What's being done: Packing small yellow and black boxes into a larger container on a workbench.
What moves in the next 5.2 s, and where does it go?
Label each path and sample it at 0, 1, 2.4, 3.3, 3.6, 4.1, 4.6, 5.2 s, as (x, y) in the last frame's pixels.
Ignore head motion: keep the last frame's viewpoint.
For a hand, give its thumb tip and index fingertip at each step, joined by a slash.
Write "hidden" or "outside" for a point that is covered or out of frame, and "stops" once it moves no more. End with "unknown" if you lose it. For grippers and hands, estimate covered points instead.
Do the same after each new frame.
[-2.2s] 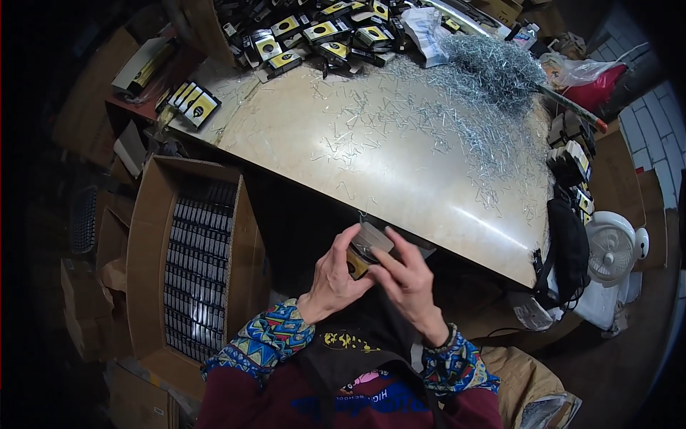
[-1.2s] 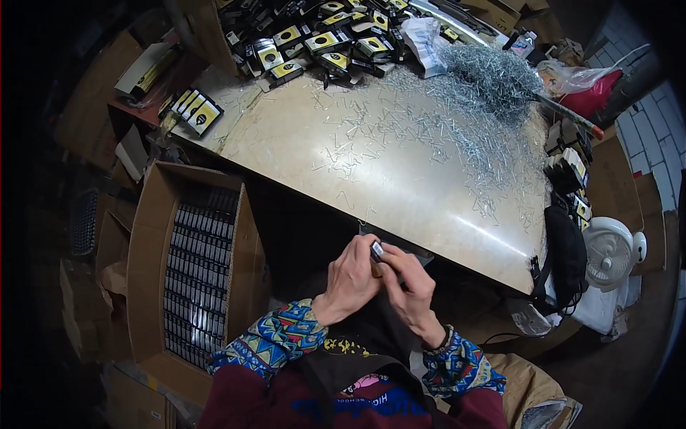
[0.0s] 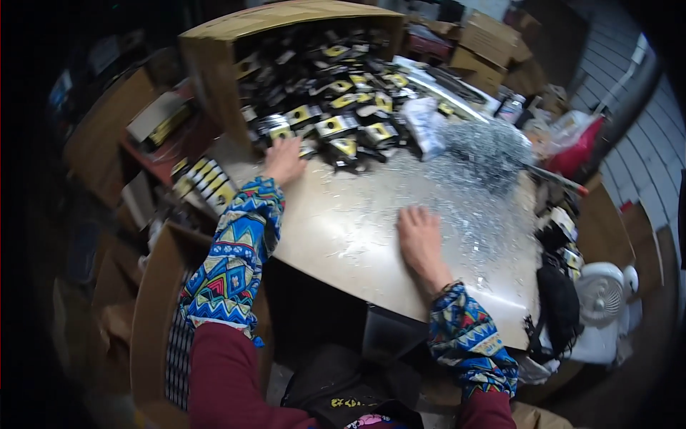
small yellow and black box: (299, 148) (309, 285) (365, 372) (363, 364) (366, 367) (360, 356) (376, 338) (378, 336)
left hand: (303, 163)/(297, 137) (302, 292)/(303, 268) (369, 361)/(370, 357) (374, 374)/(359, 355) (369, 381)/(358, 360) (371, 366)/(358, 334) (371, 338)/(370, 314) (387, 349)/(374, 306)
right hand: (400, 227)/(403, 211) (448, 267)/(451, 253) (406, 309)/(411, 286) (376, 370)/(373, 354) (366, 385)/(360, 371) (385, 358)/(382, 344) (387, 347)/(382, 337) (389, 338)/(389, 329)

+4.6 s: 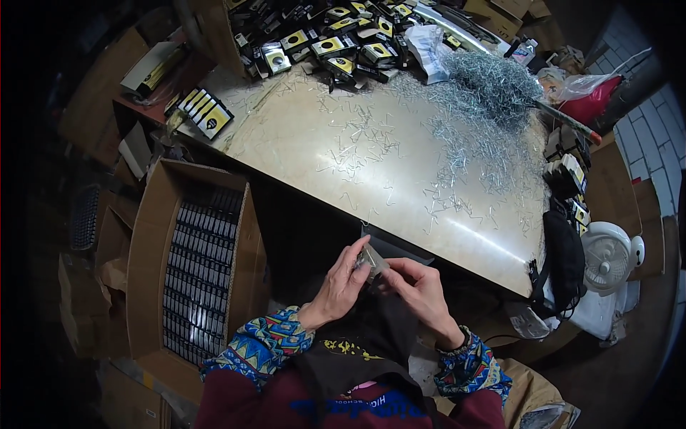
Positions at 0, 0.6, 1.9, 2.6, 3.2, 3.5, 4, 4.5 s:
small yellow and black box: (370, 265) (372, 262) (385, 248) (382, 246) (377, 250) (373, 252) (379, 246) (272, 128)
left hand: (364, 264)/(364, 238) (382, 279)/(369, 228) (388, 264)/(376, 224) (391, 269)/(371, 221) (387, 267)/(373, 231) (375, 262)/(366, 232) (384, 258)/(374, 226) (279, 143)/(270, 117)
right hand: (382, 275)/(376, 265) (383, 264)/(383, 253) (385, 256)/(384, 236) (410, 242)/(407, 236) (386, 259)/(389, 241) (381, 253)/(382, 240) (388, 251)/(389, 240) (424, 202)/(422, 183)

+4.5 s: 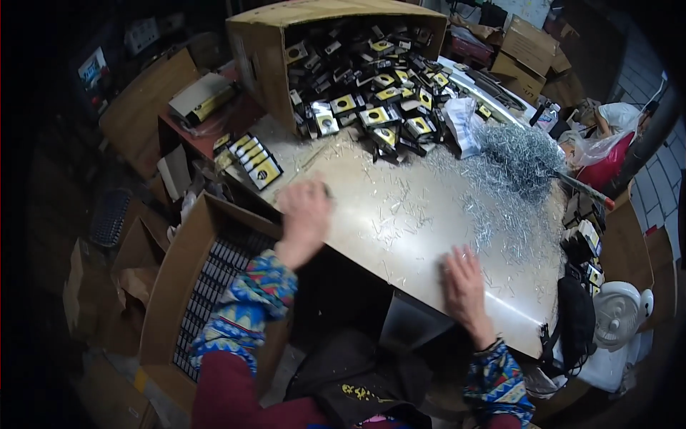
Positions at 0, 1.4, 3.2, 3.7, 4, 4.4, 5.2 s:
small yellow and black box: (322, 191) (279, 176) stops
small yellow and black box: (377, 116) (341, 308) (393, 335) (394, 328) (392, 323) (390, 315) (394, 319)
left hand: (325, 203)/(318, 178) (330, 289)/(344, 290) (392, 348)/(392, 314) (390, 347)/(392, 308) (394, 342)/(388, 300) (396, 336)/(385, 294) (400, 332)/(396, 299)
right hand: (449, 271)/(450, 253) (483, 262)/(488, 247) (395, 338)/(403, 327) (407, 333)/(402, 320) (405, 336)/(404, 319) (411, 327)/(412, 321) (402, 326)/(406, 309)

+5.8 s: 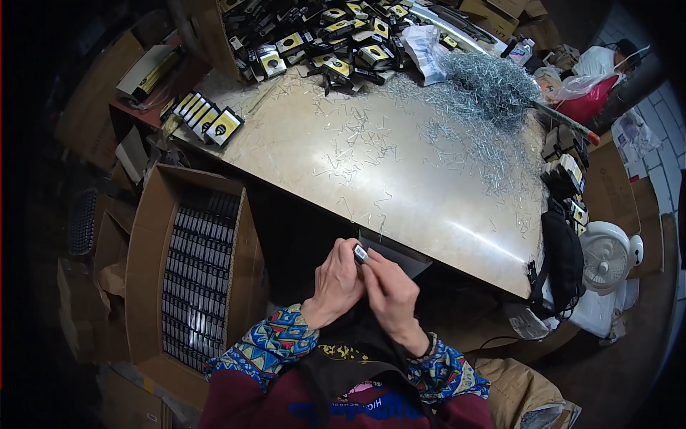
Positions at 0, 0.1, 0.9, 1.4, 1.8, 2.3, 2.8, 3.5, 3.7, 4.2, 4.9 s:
small yellow and black box: (361, 257) (364, 259) (244, 115) stops
small yellow and black box: (338, 66) (338, 66) (338, 66) (330, 87) (323, 196) (356, 308) (361, 305) (346, 296) (367, 280) (381, 260) (379, 256)
left hand: (364, 270)/(355, 244) (368, 269)/(359, 243) (317, 101)/(323, 73) (311, 104)/(318, 73) (310, 177)/(315, 180) (355, 300)/(355, 291) (369, 318)/(356, 294) (357, 307)/(343, 282) (378, 305)/(361, 255) (376, 283)/(374, 236) (380, 281)/(373, 231)
right hand: (369, 267)/(371, 255) (373, 269)/(375, 256) (381, 164)/(385, 141) (459, 192)/(466, 174) (436, 192)/(439, 174) (375, 220)/(386, 194) (400, 278)/(388, 264) (381, 289)/(378, 278) (384, 278)/(383, 269) (399, 253)/(397, 250) (398, 250)/(398, 234)

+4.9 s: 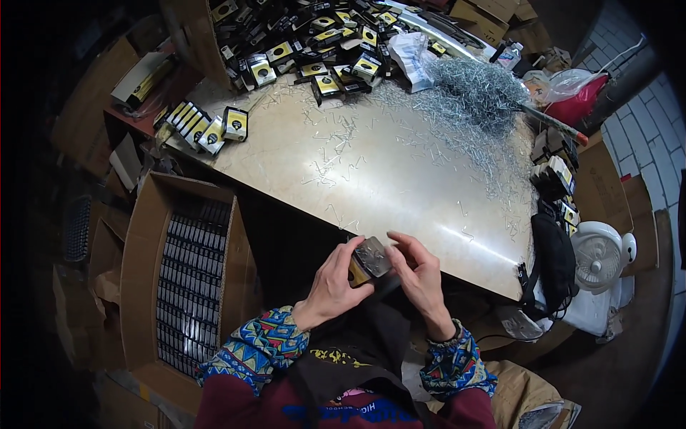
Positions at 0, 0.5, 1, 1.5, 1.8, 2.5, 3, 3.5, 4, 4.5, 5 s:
small yellow and black box: (368, 262) (366, 251) (374, 268) (376, 267) (368, 262) (369, 262) (368, 265) (368, 262) (360, 259) (364, 263) (445, 219)
left hand: (370, 286)/(362, 237) (372, 273)/(357, 229) (379, 286)/(375, 237) (376, 282)/(373, 243) (375, 277)/(364, 236) (375, 278)/(365, 238) (373, 279)/(363, 240) (367, 281)/(363, 240) (368, 276)/(358, 237) (367, 276)/(362, 240) (384, 254)/(367, 212)
right hand: (387, 255)/(387, 240) (397, 254)/(397, 242) (383, 250)/(389, 234) (378, 271)/(383, 252) (377, 267)/(382, 251) (379, 262)/(380, 247) (376, 261)/(375, 253) (376, 252)/(374, 252) (367, 261)/(369, 252) (373, 262)/(373, 252) (442, 234)/(445, 219)

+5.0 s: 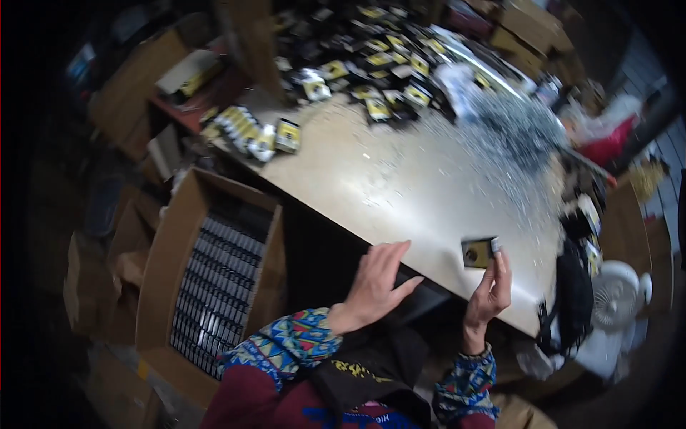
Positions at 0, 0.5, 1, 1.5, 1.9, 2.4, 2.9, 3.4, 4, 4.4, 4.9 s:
small yellow and black box: (479, 253) (268, 141) (278, 140) (288, 140) stops
small yellow and black box: (377, 109) (377, 109) (376, 114) (370, 139) (349, 256) (371, 335) (378, 330) (377, 321) (399, 300) (400, 301) (396, 295)
left hand: (418, 279)/(408, 239) (301, 138)/(296, 128) (360, 119)/(385, 109) (357, 161)/(360, 133) (331, 228)/(344, 233) (371, 322)/(372, 318) (383, 343)/(372, 317) (374, 337)/(369, 299) (396, 325)/(393, 271) (399, 319)/(399, 279) (393, 304)/(392, 277)
right hand: (474, 266)/(478, 252) (433, 243)/(433, 227) (448, 184)/(455, 172) (471, 233)/(475, 216) (460, 217)/(466, 200) (411, 249)/(419, 230) (418, 311)/(406, 297) (376, 334)/(384, 302) (397, 312)/(408, 291) (400, 311)/(406, 298) (402, 299)/(405, 286)

